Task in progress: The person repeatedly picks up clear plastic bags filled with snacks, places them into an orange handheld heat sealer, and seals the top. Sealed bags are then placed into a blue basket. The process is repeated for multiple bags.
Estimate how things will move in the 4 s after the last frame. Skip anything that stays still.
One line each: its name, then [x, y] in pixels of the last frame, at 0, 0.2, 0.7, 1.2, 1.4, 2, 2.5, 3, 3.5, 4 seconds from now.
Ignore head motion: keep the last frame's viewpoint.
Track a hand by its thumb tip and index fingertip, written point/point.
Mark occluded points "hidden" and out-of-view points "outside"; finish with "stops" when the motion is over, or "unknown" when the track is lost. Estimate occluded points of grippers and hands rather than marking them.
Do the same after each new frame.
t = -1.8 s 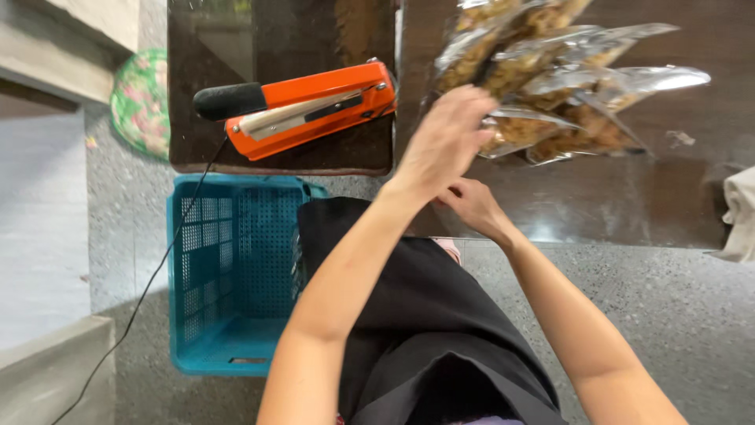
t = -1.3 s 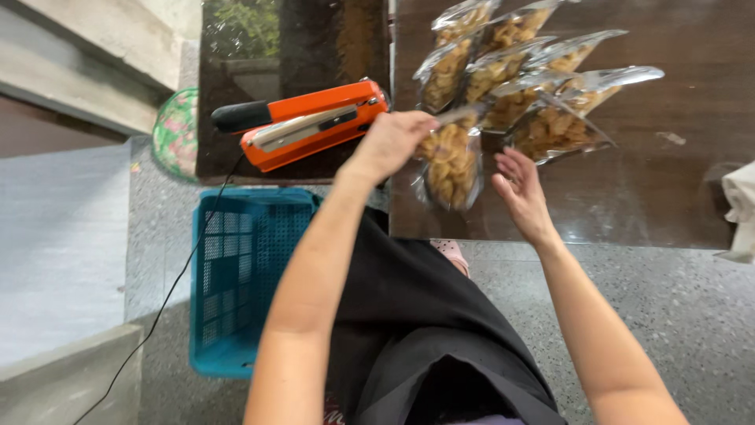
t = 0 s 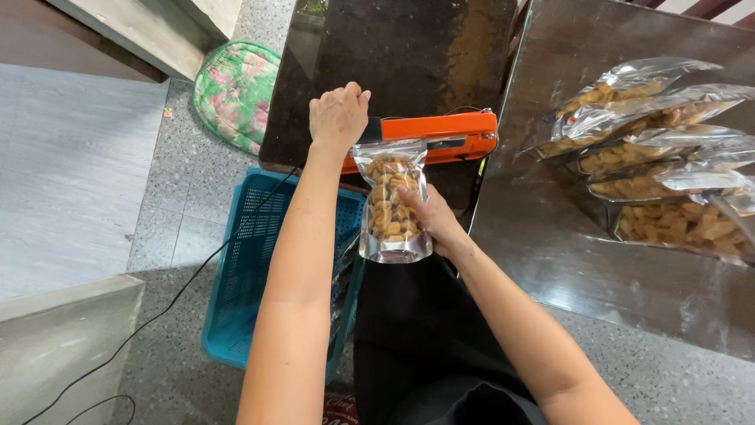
orange heat sealer: [419, 137] [418, 137] [418, 133] [415, 136] [415, 136] [414, 137] [411, 140] [407, 165] stops
clear snack bag: [393, 201] [393, 200] [394, 202] [393, 205] [392, 206] [392, 207] [389, 209] [403, 261] [330, 256] [344, 243]
left hand: [367, 91]/[357, 98] [365, 93]/[356, 101] [360, 92]/[356, 101] [364, 94]/[363, 100] [364, 94]/[364, 101] [365, 95]/[364, 100] [365, 89]/[361, 97] [400, 184]/[386, 178] [297, 251]/[297, 246] [340, 241]/[334, 241]
right hand: [401, 186]/[394, 186] [401, 184]/[393, 186] [399, 189]/[398, 185] [398, 190]/[398, 186] [398, 190]/[398, 187] [398, 192]/[401, 187] [396, 195]/[396, 190] [407, 266]/[409, 240] [392, 250]/[392, 206] [430, 234]/[420, 205]

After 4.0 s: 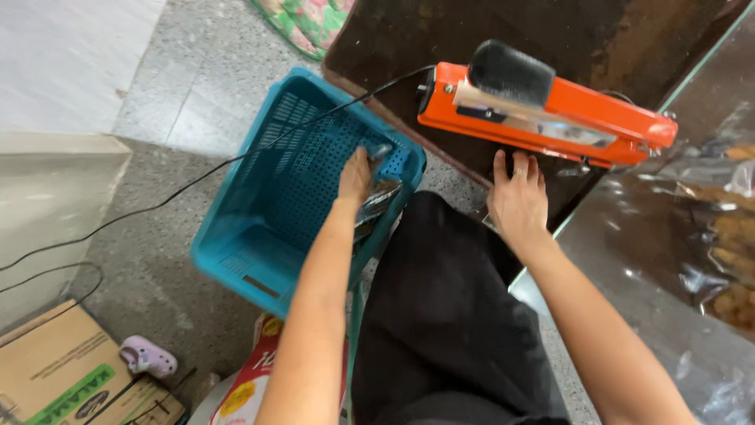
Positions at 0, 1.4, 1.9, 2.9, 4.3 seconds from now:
orange heat sealer: [546, 112] [546, 112] [546, 112] [551, 90] [548, 114]
clear snack bag: hidden outside [589, 209] [481, 166] [481, 199]
left hand: [374, 159]/[367, 157] outside [636, 136]/[625, 137] outside [517, 32]/[496, 45]
right hand: [497, 189]/[502, 152] [591, 229]/[590, 215] [641, 242]/[641, 187] [511, 150]/[481, 147] [513, 189]/[496, 177]

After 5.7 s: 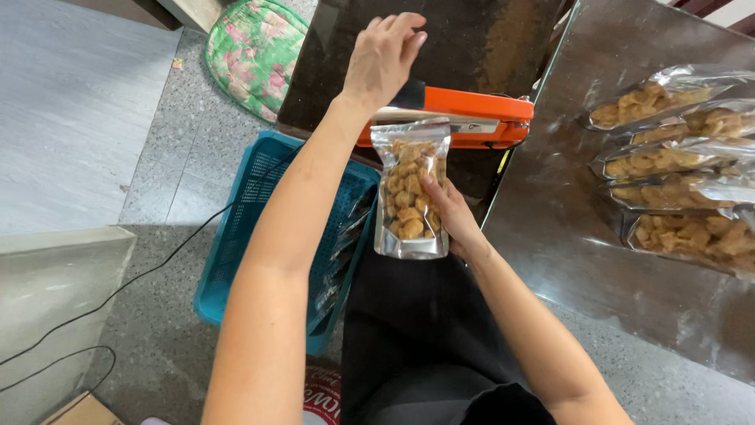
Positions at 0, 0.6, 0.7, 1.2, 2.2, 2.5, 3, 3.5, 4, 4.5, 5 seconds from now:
orange heat sealer: [448, 116] [448, 116] [448, 116] [448, 116] [448, 116] [448, 116] [448, 116] [448, 116] [448, 116] [448, 116] [448, 162]
clear snack bag: [412, 189] [415, 297] [410, 312] [277, 322] [315, 313] [322, 296] hidden hidden hidden hidden hidden
clear snack bag: [691, 236] [691, 236] [691, 236] [691, 236] [691, 236] [691, 236] [691, 236] [675, 259] [502, 312] [419, 243] [419, 232]
left hand: [421, 42]/[417, 31] [383, 205]/[375, 217] [351, 203]/[359, 232] [253, 304]/[264, 296] [304, 311]/[302, 297] [318, 281]/[306, 268] [461, 246]/[465, 232] [676, 286]/[716, 262] [504, 273]/[501, 264] [406, 92]/[395, 86] [403, 92]/[387, 101]
right hand: [427, 178]/[416, 175] [427, 301]/[416, 270] [422, 316]/[410, 279] [317, 323]/[304, 280] [387, 267]/[386, 240] [384, 273]/[380, 246] [565, 262]/[573, 242] [731, 289]/[730, 269] [538, 343]/[537, 268] [432, 252]/[428, 235] [434, 227]/[427, 215]

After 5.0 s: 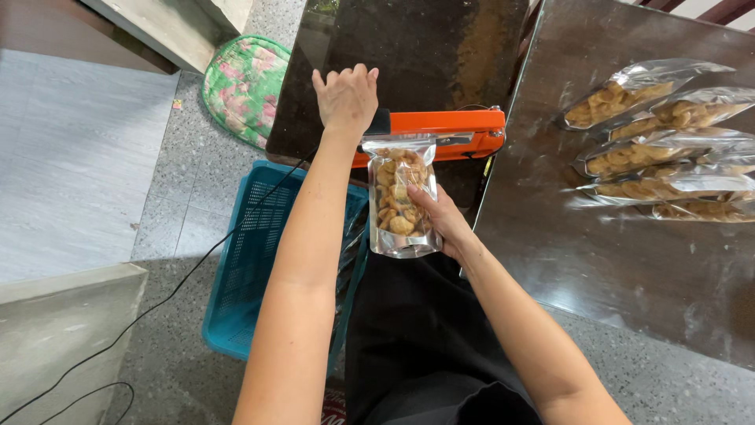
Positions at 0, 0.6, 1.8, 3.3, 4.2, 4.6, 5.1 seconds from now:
clear snack bag: [402, 197] [401, 194] [401, 195] [350, 291] [318, 317] [328, 305] hidden
left hand: [375, 70]/[363, 81] [372, 72]/[364, 87] [375, 79]/[374, 89] [309, 254]/[320, 248] [310, 303]/[312, 292] [323, 299]/[302, 276] [428, 194]/[427, 177]
right hand: [412, 186]/[408, 180] [408, 185]/[407, 179] [408, 186]/[409, 179] [372, 311]/[359, 260] [431, 274]/[433, 242] [459, 258]/[462, 230] [729, 209]/[741, 174]

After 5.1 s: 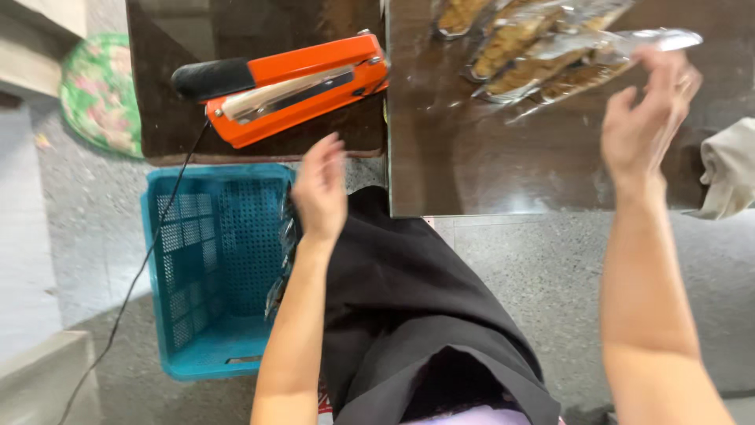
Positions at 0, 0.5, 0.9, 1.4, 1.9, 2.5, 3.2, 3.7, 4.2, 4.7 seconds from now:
orange heat sealer: [295, 90] [295, 90] [295, 90] [295, 90] [338, 107] [341, 102] [345, 102] [343, 103] [342, 104] [335, 105]
clear snack bag: [590, 76] [673, 104] [529, 206] [364, 225] [322, 186] [319, 181] [312, 186] stops
left hand: [338, 163]/[331, 145] [586, 136]/[611, 80] [474, 152]/[472, 142] [252, 64]/[252, 58] [266, 54]/[255, 60] [260, 62]/[257, 75] [269, 65]/[274, 73] [267, 64]/[271, 73] [267, 67]/[272, 74] [263, 51]/[259, 54]
right hand: [628, 99]/[630, 59] [662, 83]/[652, 82] [551, 167]/[546, 103] [374, 201]/[362, 194] [328, 156]/[318, 162] [327, 146]/[316, 156] [325, 153]/[316, 154] [324, 155]/[316, 154] [325, 157]/[318, 155] [320, 157]/[311, 158]

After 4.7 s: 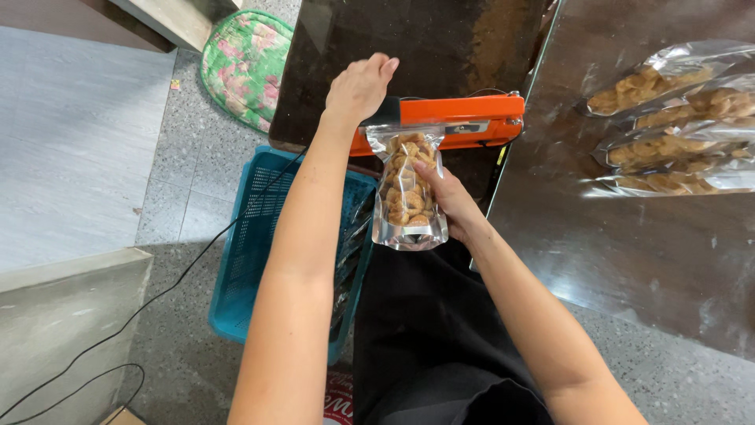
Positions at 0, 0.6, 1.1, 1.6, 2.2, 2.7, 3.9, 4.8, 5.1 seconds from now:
clear snack bag: [408, 188] [414, 255] [417, 265] [416, 260] [421, 265] [429, 264] [369, 239] [323, 275] [331, 269]
left hand: [393, 61]/[385, 62] [391, 188]/[384, 176] [399, 185]/[392, 182] [395, 185]/[394, 175] [392, 178]/[381, 186] [389, 199]/[374, 202] [323, 220]/[345, 228] [329, 262]/[330, 245] [329, 254]/[317, 233]
right hand: [417, 165]/[404, 163] [415, 243]/[410, 222] [409, 259]/[417, 230] [406, 258]/[421, 228] [419, 264]/[420, 229] [428, 262]/[425, 232] [389, 244]/[384, 210] [455, 228]/[455, 209] [469, 217]/[470, 199]

